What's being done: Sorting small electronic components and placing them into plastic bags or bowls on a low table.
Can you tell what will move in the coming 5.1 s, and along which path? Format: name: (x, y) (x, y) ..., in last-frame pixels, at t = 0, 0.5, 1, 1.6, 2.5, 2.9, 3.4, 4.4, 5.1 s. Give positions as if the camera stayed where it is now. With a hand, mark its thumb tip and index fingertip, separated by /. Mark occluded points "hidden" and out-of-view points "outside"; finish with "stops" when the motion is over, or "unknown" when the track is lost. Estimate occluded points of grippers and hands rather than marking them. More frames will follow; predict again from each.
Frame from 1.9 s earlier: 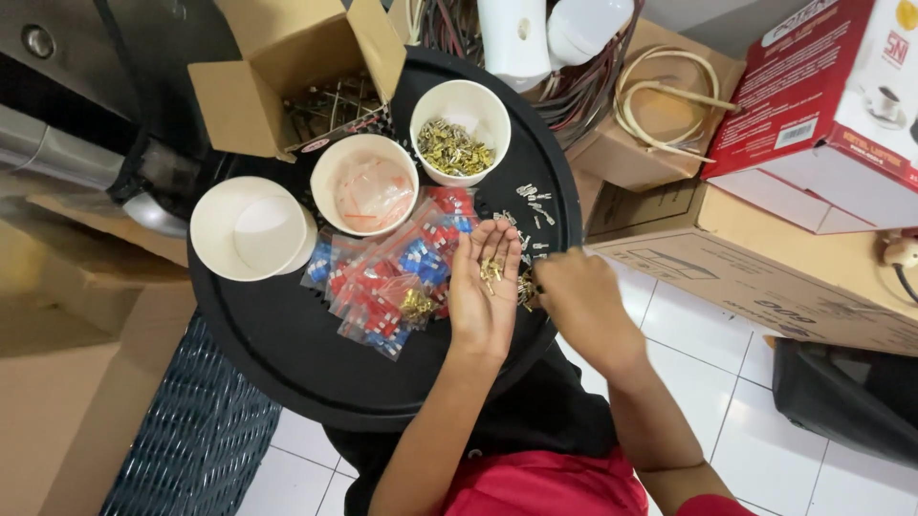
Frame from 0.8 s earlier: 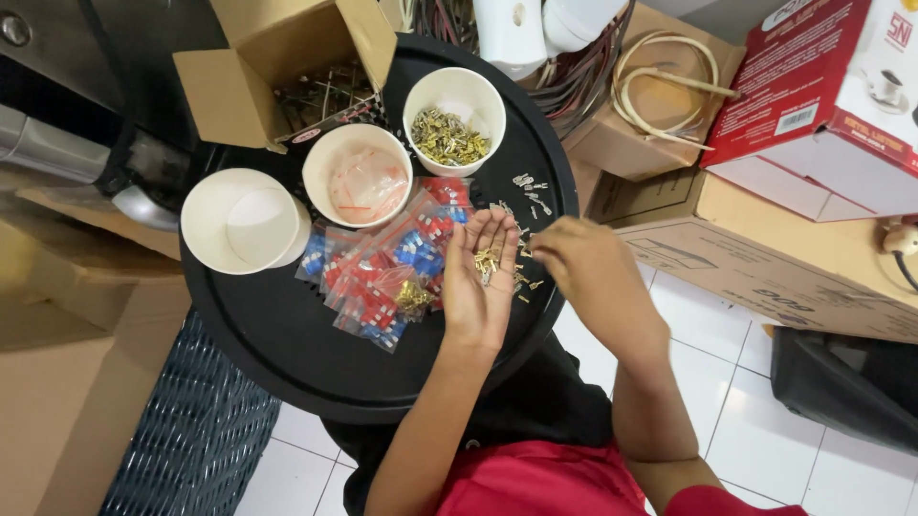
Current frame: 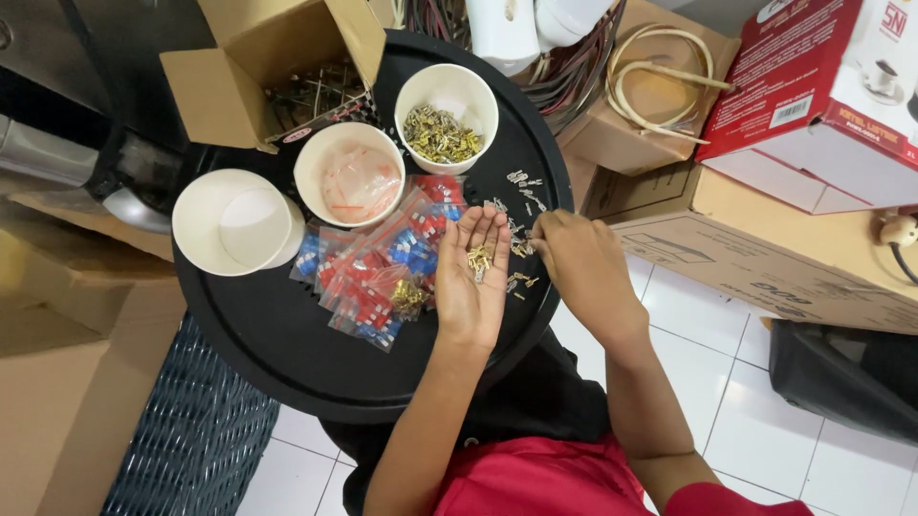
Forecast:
left hand: (447, 223)/(477, 209) (457, 224)/(488, 210) (446, 220)/(486, 185) (451, 221)/(495, 186) (444, 221)/(481, 190) (443, 223)/(478, 191) (441, 226)/(472, 210) (452, 225)/(485, 211) (448, 224)/(480, 209)
right hand: (532, 246)/(542, 247) (517, 244)/(511, 244) (530, 252)/(531, 249) (491, 289)/(481, 282) (535, 282)/(527, 266) (534, 261)/(529, 258) (526, 246)/(517, 245) (529, 255)/(525, 256) (513, 278)/(500, 263)

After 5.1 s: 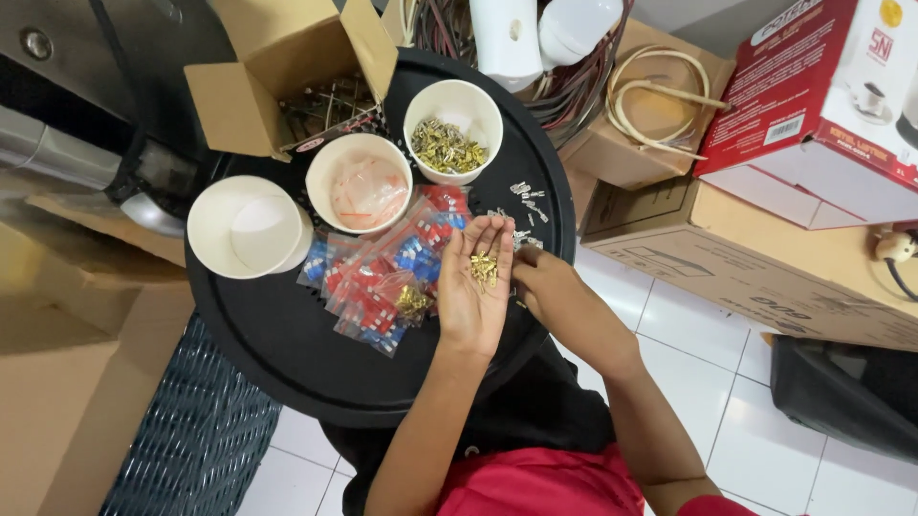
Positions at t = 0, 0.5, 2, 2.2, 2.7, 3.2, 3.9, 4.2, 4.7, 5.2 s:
handful of gold metal terminals: (483, 269) (483, 270) (486, 272) (490, 276) (478, 275) (480, 275) (487, 276) (506, 280) (513, 284) (519, 288)
left hand: (453, 232)/(485, 218) (453, 232)/(485, 218) (459, 231)/(492, 208) (461, 232)/(497, 213) (448, 236)/(475, 227) (451, 238)/(478, 227) (460, 237)/(490, 223) (481, 237)/(515, 222) (497, 247)/(505, 277) (502, 248)/(538, 236)
right hand: (515, 285)/(502, 271) (521, 292)/(513, 290) (534, 291)/(530, 294) (523, 274)/(514, 264) (526, 254)/(529, 251) (528, 249)/(530, 243) (522, 243)/(531, 241) (522, 270)/(521, 261) (547, 251)/(555, 253) (544, 251)/(563, 256)

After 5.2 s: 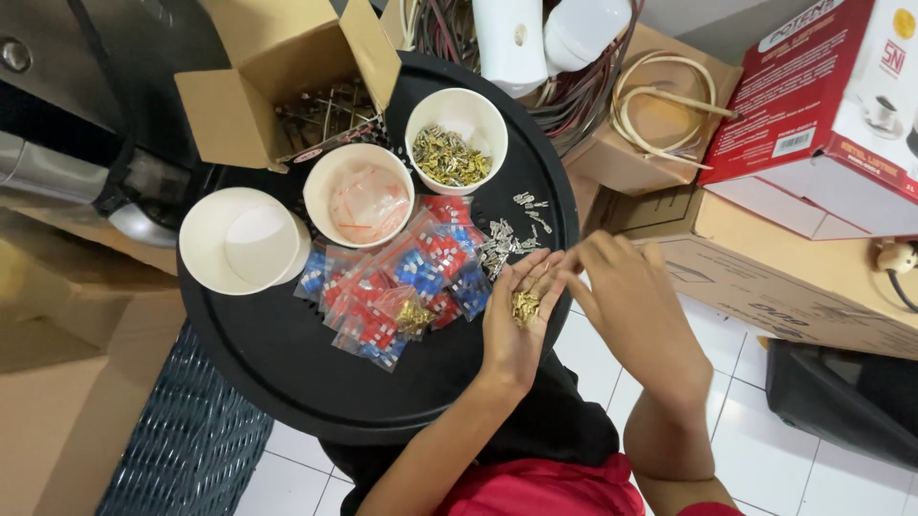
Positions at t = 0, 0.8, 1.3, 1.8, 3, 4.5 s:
handful of gold metal terminals: (525, 305) (474, 278) (481, 278) stops
left hand: (508, 265)/(544, 252) (452, 238)/(483, 214) (461, 233)/(495, 200) (462, 235)/(499, 203) stops
right hand: (553, 271)/(571, 275) (521, 258)/(528, 256) (515, 266)/(523, 260) (523, 257)/(526, 253) (512, 278)/(508, 275) (528, 269)/(520, 253)

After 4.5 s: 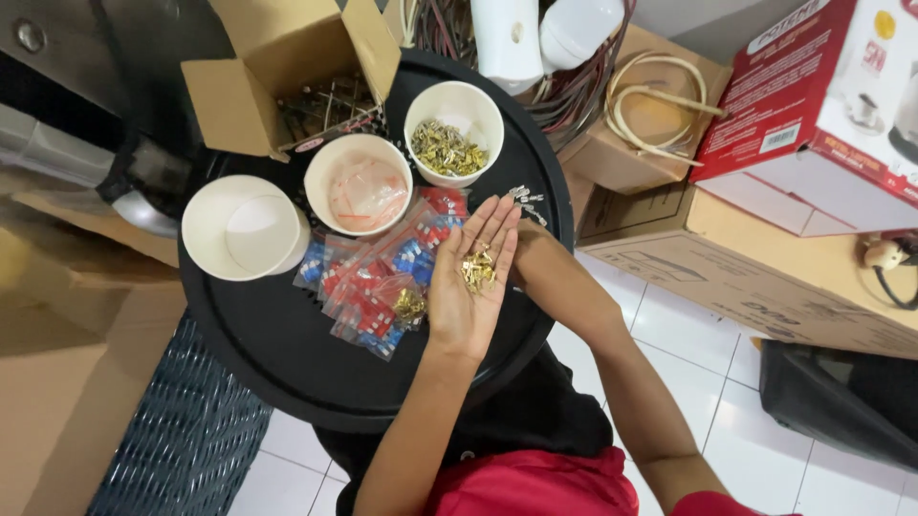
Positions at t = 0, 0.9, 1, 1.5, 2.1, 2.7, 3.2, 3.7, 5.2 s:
handful of gold metal terminals: (478, 268) (479, 274) (479, 273) (480, 273) (482, 274) (461, 317) (457, 327) (454, 336) hidden
small clear zip bag of gold terminals: (407, 304) (407, 304) (407, 304) (407, 304) (407, 304) (407, 304) hidden hidden (370, 304)
left hand: (456, 226)/(491, 198) (455, 235)/(480, 218) (455, 235)/(483, 218) (459, 234)/(485, 216) (459, 235)/(489, 214) (416, 285)/(460, 270) (416, 322)/(400, 277) (383, 336)/(384, 291) (375, 312)/(337, 290)
right hand: (522, 259)/(514, 243) (526, 236)/(528, 235) (526, 240)/(531, 239) (528, 254)/(537, 254) (531, 244)/(537, 248) (516, 305)/(474, 288) (440, 326)/(435, 274) (454, 298)/(435, 303) (412, 356)/(403, 361)

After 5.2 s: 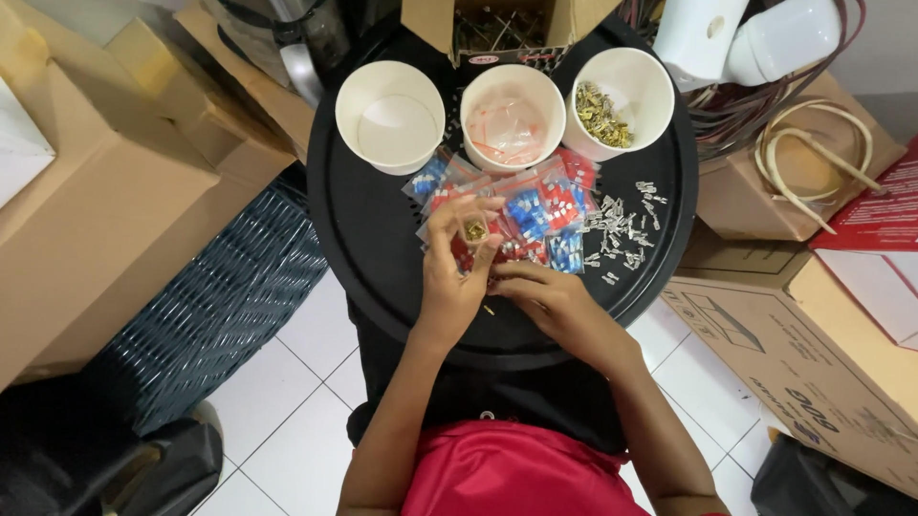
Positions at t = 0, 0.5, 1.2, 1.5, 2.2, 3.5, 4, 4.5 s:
small clear zip bag of gold terminals: (473, 231) (492, 245) (515, 250) (512, 249) (498, 246) stops
left hand: (502, 233)/(474, 198) (537, 262)/(502, 223) (545, 269)/(541, 233) (540, 269)/(536, 231) (521, 265)/(517, 229) (531, 268)/(520, 233) (533, 275)/(529, 232) (537, 275)/(524, 234)
right hand: (505, 292)/(495, 293) (507, 295)/(505, 294) (563, 266)/(562, 262) (540, 257)/(541, 252) (485, 303)/(494, 293) (544, 290)/(543, 275) (534, 257)/(529, 250) (530, 300)/(530, 289)

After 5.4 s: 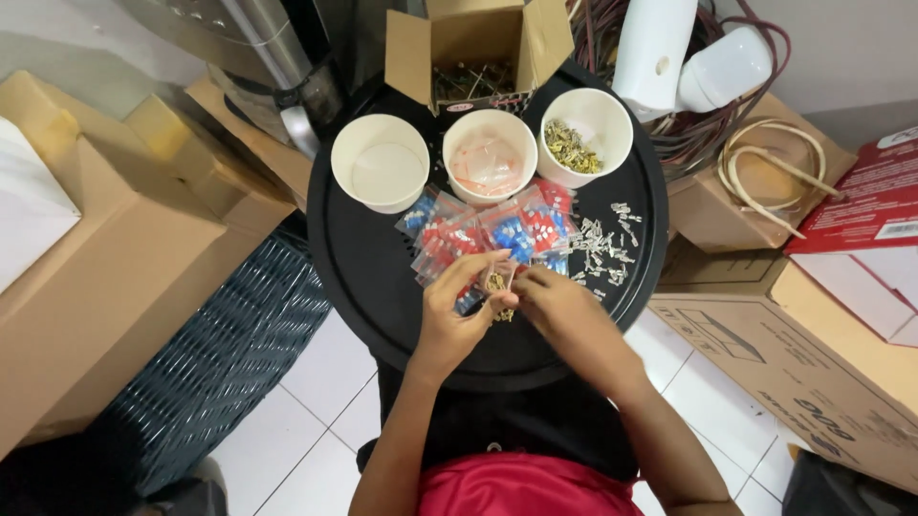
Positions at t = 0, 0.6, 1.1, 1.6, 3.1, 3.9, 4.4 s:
right hand: (515, 302)/(510, 295) (529, 285)/(526, 279) (512, 320)/(516, 306) (527, 298)/(530, 277) (529, 290)/(522, 278) (516, 317)/(511, 310) (538, 284)/(533, 274)

